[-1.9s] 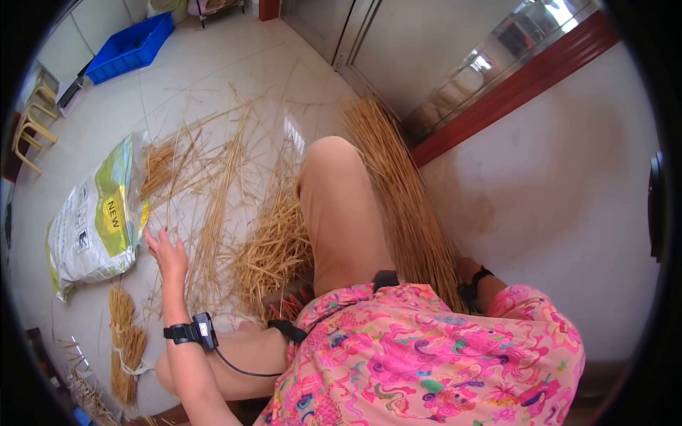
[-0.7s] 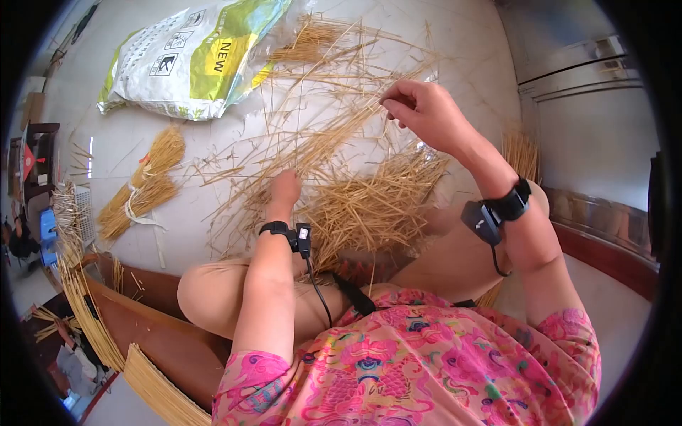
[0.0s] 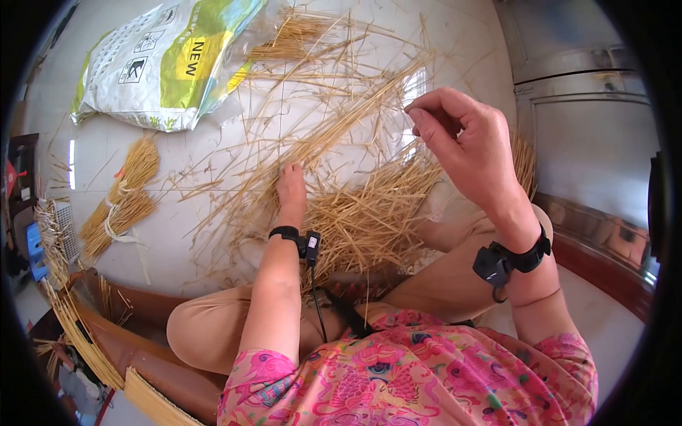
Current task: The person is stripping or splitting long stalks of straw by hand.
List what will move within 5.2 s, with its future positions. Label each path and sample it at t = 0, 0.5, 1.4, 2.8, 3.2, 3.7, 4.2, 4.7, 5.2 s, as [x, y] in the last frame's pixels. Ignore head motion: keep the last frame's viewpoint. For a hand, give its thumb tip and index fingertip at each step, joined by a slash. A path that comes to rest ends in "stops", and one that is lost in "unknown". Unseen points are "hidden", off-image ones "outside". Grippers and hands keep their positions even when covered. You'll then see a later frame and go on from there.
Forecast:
long straw stalk: hidden hidden [296, 85] [364, 159] [363, 163] [364, 161] [367, 143] [409, 143] [388, 128]
left hand: [299, 174]/[296, 171] [275, 172]/[272, 170] [224, 162]/[221, 155] [353, 202]/[353, 198] [350, 202]/[351, 202] [355, 206]/[355, 202] [342, 194]/[343, 194] [342, 200]/[343, 200] [360, 213]/[356, 212]
right hand: [421, 117]/[419, 112] [446, 101]/[443, 98] [423, 124]/[424, 116] [366, 153]/[348, 173] [364, 165]/[346, 179] [362, 163]/[343, 175] [368, 166]/[343, 177] [421, 127]/[383, 143] [390, 140]/[364, 155]

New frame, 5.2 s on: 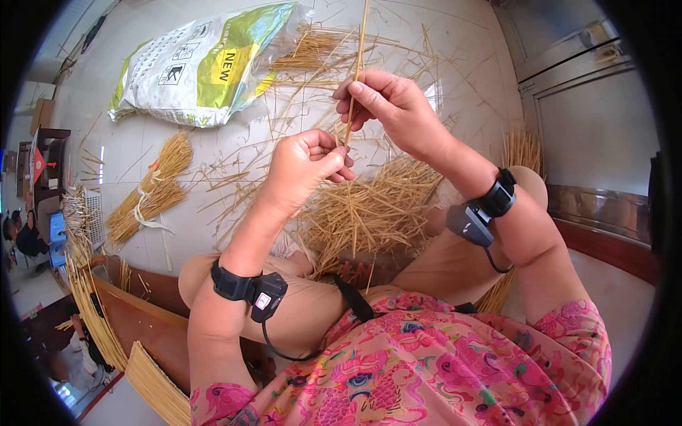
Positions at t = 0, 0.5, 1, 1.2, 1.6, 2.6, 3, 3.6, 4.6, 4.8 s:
long straw stalk: [356, 81] [353, 81] [368, 67] [363, 64] [361, 65] [421, 27] [440, 22] [387, 34] [415, 40] [407, 46]
left hand: [345, 149]/[343, 151] [340, 151]/[341, 156] [336, 145]/[339, 150] [342, 143]/[343, 148] [335, 138]/[338, 144] [347, 161]/[358, 167] [349, 185]/[347, 190] [335, 133]/[331, 121] [325, 119]/[321, 118] [329, 120]/[325, 122]
right hand: [353, 84]/[340, 99] [352, 91]/[339, 103] [369, 71]/[344, 83] [358, 83]/[339, 95] [348, 95]/[340, 108] [419, 35]/[400, 41] [435, 25]/[417, 28] [343, 105]/[330, 109] [347, 106]/[341, 113] [344, 114]/[344, 119]

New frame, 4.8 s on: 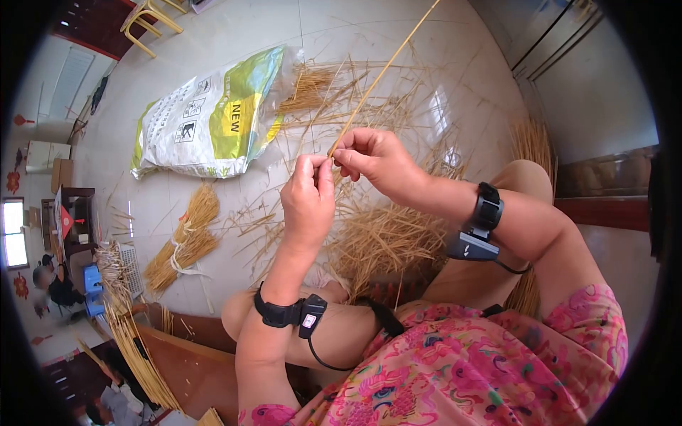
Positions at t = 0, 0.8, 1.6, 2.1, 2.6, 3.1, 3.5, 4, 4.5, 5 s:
long straw stalk: [378, 78] [400, 74] [388, 84] [386, 84] [371, 80] [385, 81] [367, 81] [384, 82] [382, 83] [372, 84]
left hand: [327, 162]/[323, 164] [316, 158]/[314, 155] [325, 169]/[325, 161] [326, 171]/[325, 165] [320, 169]/[318, 164] [316, 170]/[315, 165] stops
right hand: [337, 155]/[338, 160] [339, 135]/[341, 140] [339, 150]/[339, 160] [340, 152]/[340, 159] [367, 95]/[362, 101] [357, 119]/[357, 130] [334, 162]/[343, 166] [353, 120]/[353, 127] [348, 136]/[352, 142] [340, 141]/[341, 147]

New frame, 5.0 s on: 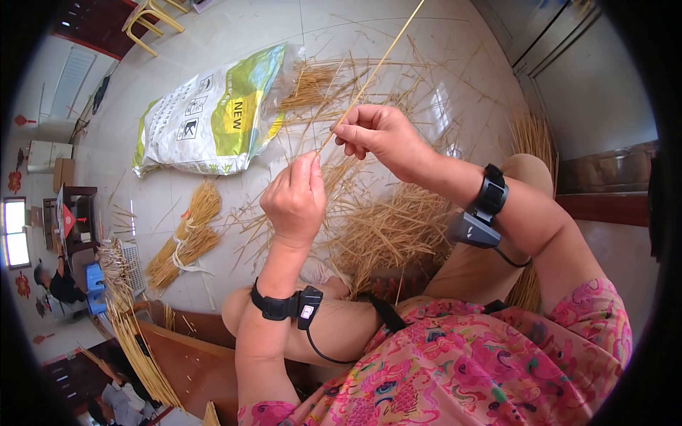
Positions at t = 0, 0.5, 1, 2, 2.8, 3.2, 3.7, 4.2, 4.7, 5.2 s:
long straw stalk: [371, 78] [380, 76] [365, 79] [382, 80] [389, 80] [392, 74] [391, 68] [400, 70] [395, 66] [405, 68]
right hand: [339, 133]/[341, 139] [347, 129]/[346, 137] [332, 150]/[335, 156] [348, 202]/[361, 202] [338, 140]/[330, 146] [338, 142]/[329, 146] [337, 141]/[331, 148] [332, 169]/[338, 167] [337, 140]/[337, 145] [358, 201]/[370, 196]

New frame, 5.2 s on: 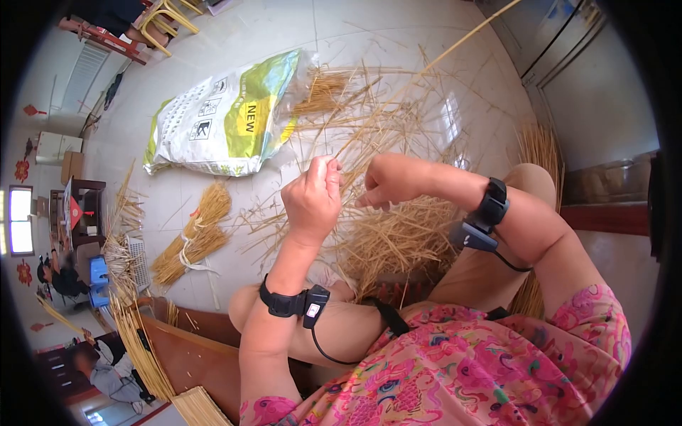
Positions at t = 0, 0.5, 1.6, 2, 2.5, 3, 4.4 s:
long straw stalk: [416, 79] [402, 71] [420, 54] [410, 88] [392, 82] [383, 84] [377, 91]
left hand: [336, 163]/[335, 167] [332, 162]/[329, 161] [314, 176]/[310, 170] [335, 173]/[327, 150] [319, 171]/[319, 163] [312, 170]/[313, 158] [315, 170]/[311, 165]
right hand: [368, 205]/[380, 201] [347, 143]/[348, 149] [399, 72]/[388, 79] [357, 137]/[350, 145] [380, 97]/[373, 104] [396, 73]/[383, 80] [407, 68]/[402, 72]

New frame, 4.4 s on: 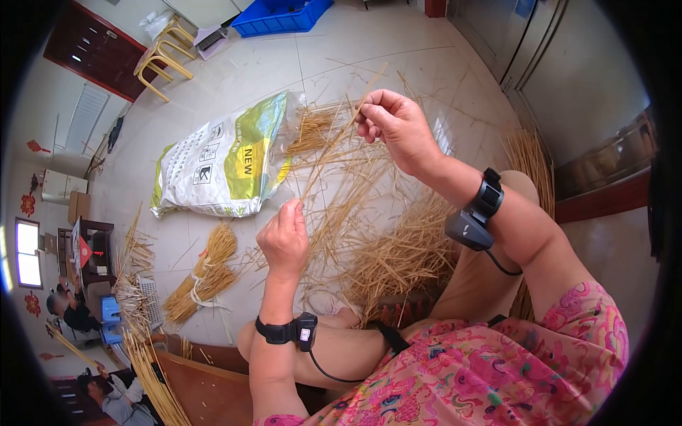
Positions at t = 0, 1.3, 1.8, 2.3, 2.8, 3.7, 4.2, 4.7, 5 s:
long straw stalk: [343, 131] [346, 141] [355, 139] [354, 137] [340, 136] stops
left hand: [300, 207]/[296, 203] [308, 203]/[306, 196] [320, 196]/[317, 192] [320, 195]/[317, 191] [311, 198]/[311, 195] [309, 202]/[308, 197] stops
right hand: [364, 107]/[360, 111] [335, 162]/[335, 168] [326, 188]/[328, 191] [327, 187]/[327, 190] [344, 138]/[339, 140] [345, 129]/[342, 136] [343, 137]/[346, 145] [337, 145]/[337, 149] [340, 140]/[340, 144]

